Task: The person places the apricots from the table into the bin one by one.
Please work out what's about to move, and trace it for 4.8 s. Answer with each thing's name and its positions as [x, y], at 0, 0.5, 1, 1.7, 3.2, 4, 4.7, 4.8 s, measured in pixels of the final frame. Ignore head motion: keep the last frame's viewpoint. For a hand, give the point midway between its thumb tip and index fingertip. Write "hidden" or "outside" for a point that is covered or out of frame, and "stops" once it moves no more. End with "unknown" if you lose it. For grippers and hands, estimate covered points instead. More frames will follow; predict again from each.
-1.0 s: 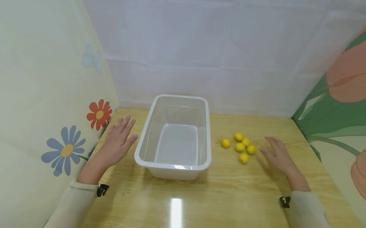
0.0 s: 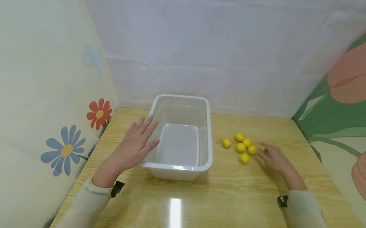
small yellow apricot: [252, 150] [252, 150] [252, 149] [253, 150] [230, 131] [196, 130] [162, 136] [162, 136]
left hand: [152, 130] [155, 131] [156, 132] [157, 135] stops
right hand: [252, 147] [249, 148] [246, 150] [247, 151] [224, 131] [199, 122] [226, 129] [230, 131]

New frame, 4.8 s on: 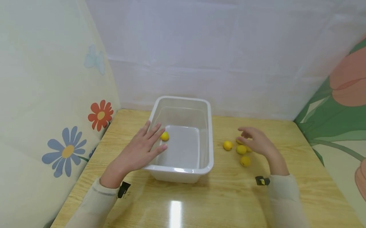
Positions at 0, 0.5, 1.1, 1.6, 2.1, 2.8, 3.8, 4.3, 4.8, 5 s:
small yellow apricot: [249, 149] [249, 149] [249, 147] [249, 146] [249, 141] [235, 132] [204, 126] [179, 146] stops
right hand: [231, 134] [243, 142] [245, 147] [245, 147] [244, 140] [231, 132] [203, 119] [218, 122] [234, 135] [236, 139]

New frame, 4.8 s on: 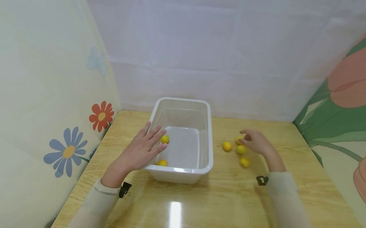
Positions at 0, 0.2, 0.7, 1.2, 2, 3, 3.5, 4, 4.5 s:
small yellow apricot: [241, 149] [241, 149] [241, 149] [241, 150] [239, 139] [225, 126] [213, 124] [198, 132] [168, 146]
right hand: [233, 136] [235, 140] [237, 148] [237, 150] [235, 140] [220, 127] [208, 125] [205, 123] [215, 127]

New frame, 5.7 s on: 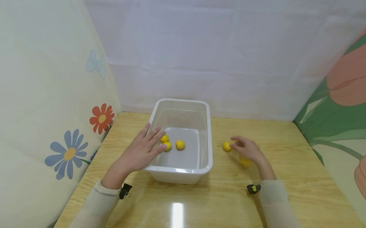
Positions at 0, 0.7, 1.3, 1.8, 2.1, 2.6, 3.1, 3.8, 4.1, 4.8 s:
small yellow apricot: [227, 146] [228, 146] [228, 146] [227, 146] [226, 145] [226, 141] [225, 136] [220, 125] [216, 121] [199, 134]
right hand: [224, 142] [224, 145] [223, 145] [223, 146] [222, 145] [221, 140] [220, 136] [214, 125] [210, 123] [199, 121]

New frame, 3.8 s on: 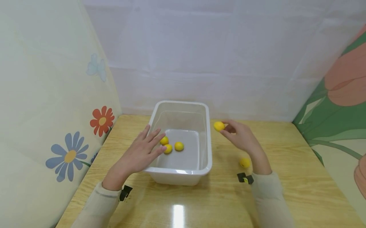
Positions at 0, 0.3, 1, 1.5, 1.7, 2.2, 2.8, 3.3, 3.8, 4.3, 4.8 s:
small yellow apricot: [219, 126] [214, 123] [198, 136] [170, 166] [170, 166] [170, 166] hidden hidden hidden hidden hidden
right hand: [213, 127] [209, 124] [198, 122] [206, 124] [212, 126] [226, 131] [237, 140] [240, 149] [241, 155] [241, 160] [240, 162]

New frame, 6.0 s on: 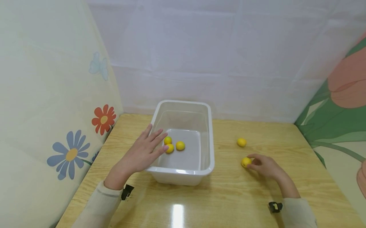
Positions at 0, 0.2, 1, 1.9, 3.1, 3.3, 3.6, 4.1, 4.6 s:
small yellow apricot: [246, 162] [246, 161] [240, 150] [226, 134] [210, 125] [198, 134] [169, 162] hidden hidden
right hand: [241, 162] [240, 160] [235, 149] [220, 134] [205, 125] [205, 123] [207, 124] [220, 127] [229, 131]

